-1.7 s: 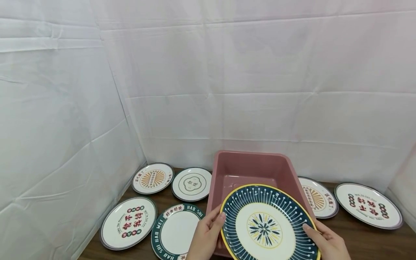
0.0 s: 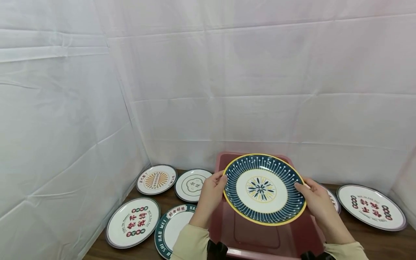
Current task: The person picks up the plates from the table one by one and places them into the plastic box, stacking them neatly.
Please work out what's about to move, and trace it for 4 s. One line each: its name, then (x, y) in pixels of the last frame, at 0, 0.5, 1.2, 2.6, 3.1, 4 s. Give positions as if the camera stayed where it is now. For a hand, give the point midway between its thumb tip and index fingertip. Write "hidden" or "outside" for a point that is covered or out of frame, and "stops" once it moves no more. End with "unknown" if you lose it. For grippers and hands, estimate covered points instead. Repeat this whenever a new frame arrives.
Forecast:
blue patterned plate with yellow rim: (262, 189) (262, 186) (260, 185) (259, 203) (256, 205) (255, 206)
left hand: (229, 171) (230, 170) (229, 173) (233, 193) stops
right hand: (294, 176) (293, 174) (290, 175) (284, 198) (281, 203) (281, 200)

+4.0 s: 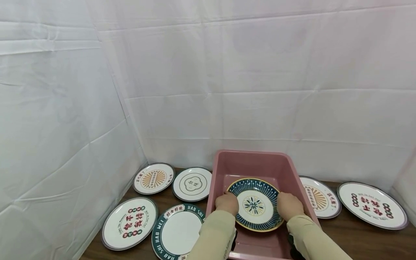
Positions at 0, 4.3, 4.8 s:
white plate with red characters: (372, 206) (371, 209) (355, 204)
left hand: (231, 193) (205, 202) (205, 201)
right hand: (280, 199) (392, 227) unknown

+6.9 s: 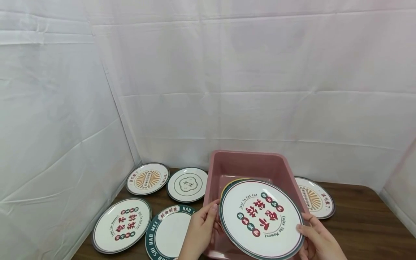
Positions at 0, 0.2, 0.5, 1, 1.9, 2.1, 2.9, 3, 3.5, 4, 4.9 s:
white plate with red characters: (261, 219) (259, 221) (259, 222) (259, 221) (259, 199) (259, 194) (261, 179) (261, 180) (260, 179) (257, 187) (254, 201)
left hand: (222, 199) (222, 199) (223, 200) (224, 199) (226, 183) (227, 178) (230, 167) (230, 167) (231, 168) (230, 180) (229, 191)

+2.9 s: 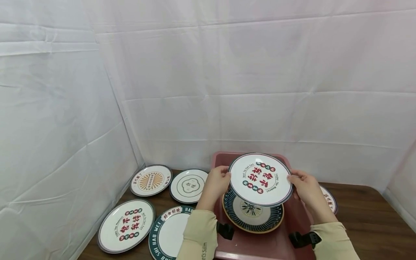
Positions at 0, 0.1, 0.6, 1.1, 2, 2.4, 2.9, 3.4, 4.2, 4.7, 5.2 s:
white plate with red characters: (261, 179) (261, 180) (260, 179) (257, 187) (255, 201) (255, 203) (256, 204) stops
left hand: (231, 168) (231, 168) (232, 169) (231, 181) (231, 192) (233, 199) (234, 201) (235, 201) (236, 200) (227, 167) (199, 184)
right hand: (287, 171) (288, 171) (289, 173) (285, 181) (282, 198) (281, 199) (282, 198) (282, 197) (282, 197) (301, 171) (339, 205)

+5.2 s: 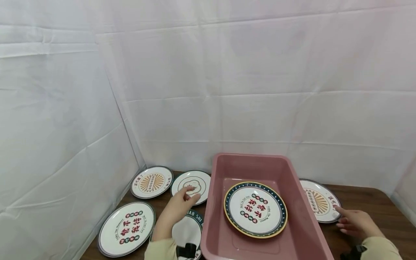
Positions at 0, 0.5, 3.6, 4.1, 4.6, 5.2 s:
white plate with orange sunburst: (317, 201) (317, 202) (270, 234) (258, 225) (264, 221) (263, 197)
left hand: (201, 188) (196, 200) (235, 216) (226, 203) (232, 207) (232, 188)
right hand: (334, 208) (329, 215) unknown

